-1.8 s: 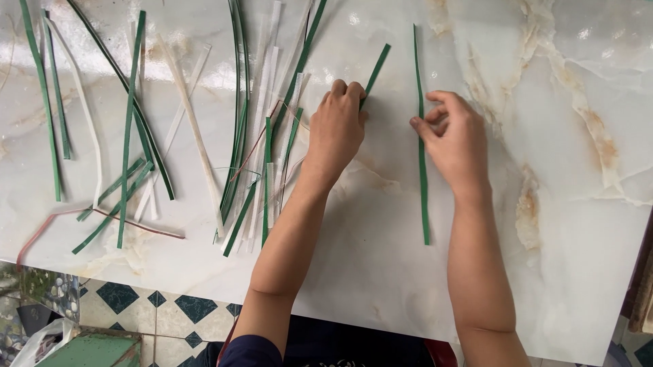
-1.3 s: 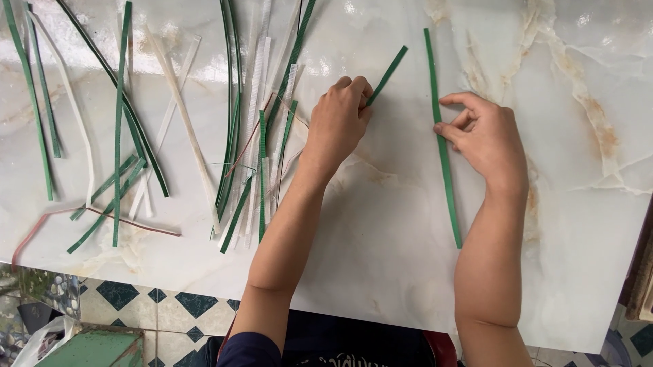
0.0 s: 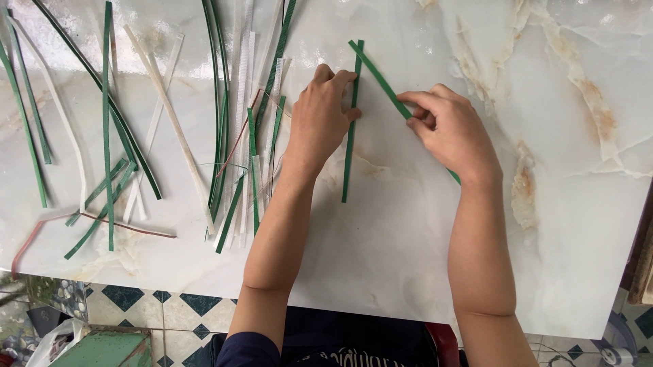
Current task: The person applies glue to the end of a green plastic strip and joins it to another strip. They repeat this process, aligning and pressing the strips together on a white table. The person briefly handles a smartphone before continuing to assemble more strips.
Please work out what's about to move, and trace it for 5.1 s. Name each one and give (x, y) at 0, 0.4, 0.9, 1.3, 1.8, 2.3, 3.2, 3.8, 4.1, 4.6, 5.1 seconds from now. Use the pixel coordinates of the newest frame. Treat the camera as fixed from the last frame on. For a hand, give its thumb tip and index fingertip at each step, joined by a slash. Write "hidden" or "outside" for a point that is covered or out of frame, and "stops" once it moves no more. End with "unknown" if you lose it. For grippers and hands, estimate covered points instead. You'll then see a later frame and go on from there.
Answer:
long green plastic strip: (406, 113) (409, 134) (404, 132) (389, 162) (380, 159) (375, 145) (381, 151) (397, 156) (406, 154) (406, 156) (415, 155)
short green plastic strip: (352, 121) (351, 128) (348, 132) (346, 161) (346, 157) (338, 162) (350, 150) (350, 150) (351, 157) (350, 150) (347, 152)
left hand: (355, 113)/(351, 79) (359, 100)/(351, 63) (366, 132)/(359, 106) (382, 187)/(358, 144) (394, 194)/(374, 150) (388, 197)/(363, 153) (395, 189)/(380, 155) (395, 194)/(381, 154) (393, 193)/(361, 146) (351, 176)/(350, 144) (344, 174)/(341, 143)
right hand: (413, 120)/(397, 102) outside/(642, 78) (416, 224)/(426, 194) (363, 270)/(394, 227) (375, 262)/(402, 217) (385, 241)/(405, 214) (402, 244)/(405, 231) (405, 234)/(424, 217) (407, 234)/(429, 217) stops

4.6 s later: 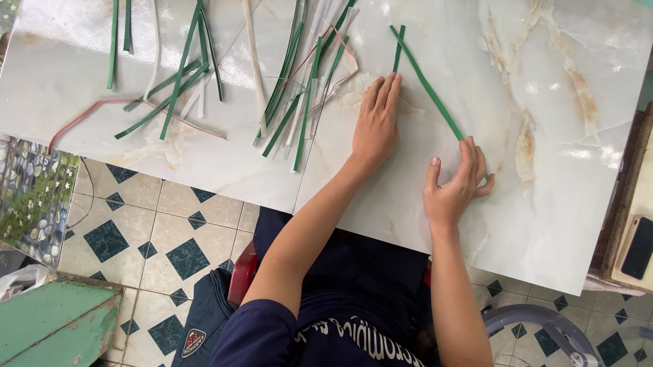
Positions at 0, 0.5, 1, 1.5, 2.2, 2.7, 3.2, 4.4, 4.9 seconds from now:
long green plastic strip: (437, 102) (443, 104) (444, 106) (448, 106) stops
left hand: (388, 112)/(397, 78) (385, 107)/(392, 73) (367, 96)/(373, 72) stops

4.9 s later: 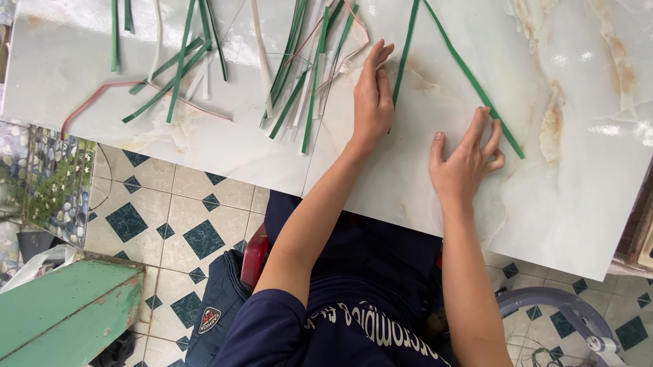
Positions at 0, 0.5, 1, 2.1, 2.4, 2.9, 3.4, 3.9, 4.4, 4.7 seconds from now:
long green plastic strip: (470, 77) (467, 86) (467, 85) (451, 50) (452, 52) (464, 33) (477, 33) (478, 28) stops
short green plastic strip: (404, 61) (404, 61) (404, 61) (408, 68) (410, 65) (407, 73) stops
left hand: (379, 72)/(381, 43) (378, 72)/(377, 44) (377, 73)/(379, 44) (407, 84)/(419, 55) (415, 99)/(431, 60) (421, 86)/(441, 74) stops
right hand: (442, 136)/(479, 110) (437, 141)/(476, 116) (443, 140)/(489, 115) (419, 148)/(441, 119) (425, 149)/(445, 122) outside outside outside outside outside

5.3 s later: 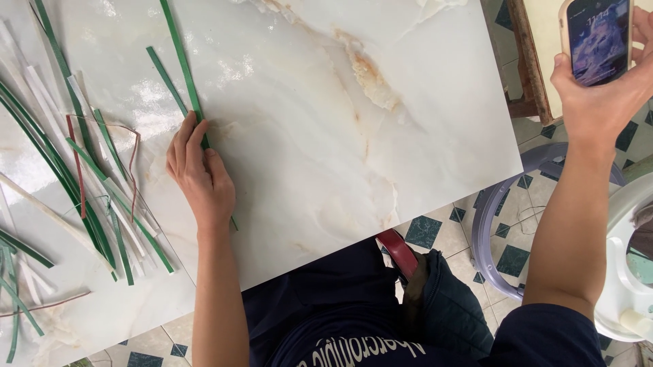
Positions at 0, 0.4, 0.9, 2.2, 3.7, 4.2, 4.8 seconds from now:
long green plastic strip: (187, 71) (184, 71) (182, 74) (217, 88) (180, 69) (193, 70) (201, 53)
short green plastic strip: (195, 134) (194, 135) (193, 138) (173, 93) (145, 41) (163, 49) (169, 37)
smartphone in a cream case: (598, 40) (572, 54) (547, 73) stops
left hand: (205, 156)/(207, 124) (204, 156)/(206, 125) (202, 156)/(203, 126) (186, 117)/(157, 95) (149, 72)/(164, 70) (167, 63)/(174, 67) (179, 65)/(185, 71)
right hand: (566, 56)/(631, 21) (552, 66)/(607, 45) (545, 47)/(636, 13) (217, 88)/(214, 83) (165, 62)/(172, 38) (184, 55)/(178, 41) (200, 45)/(194, 34)

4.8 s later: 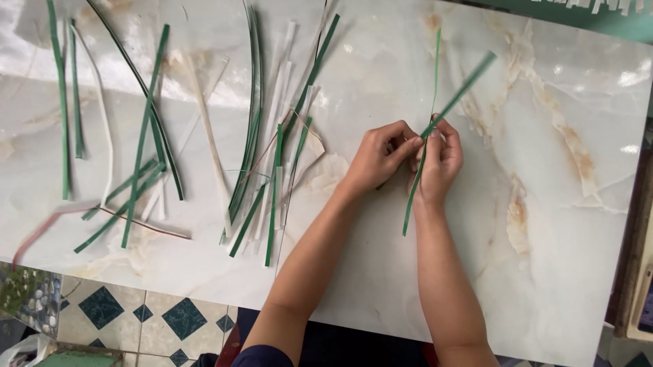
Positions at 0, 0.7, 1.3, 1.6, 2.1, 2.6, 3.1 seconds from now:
long green plastic strip: (428, 136) (415, 134) (419, 134) (410, 138) (402, 139) (411, 142) (405, 143)
short green plastic strip: (434, 123) (426, 125) (384, 109) (382, 115) (385, 115) (374, 115) (380, 118)
left hand: (425, 142)/(421, 146) (418, 142)/(414, 147) (402, 130)/(404, 127) (407, 142)/(410, 138) (392, 139)/(383, 139) (388, 126)/(392, 131) (393, 140)/(387, 142)
right hand: (434, 132)/(434, 122) (421, 134)/(420, 118) (424, 135)/(425, 118) (415, 138)/(418, 121) (406, 139)/(405, 122) (414, 135)/(413, 118) (407, 138)/(406, 123)

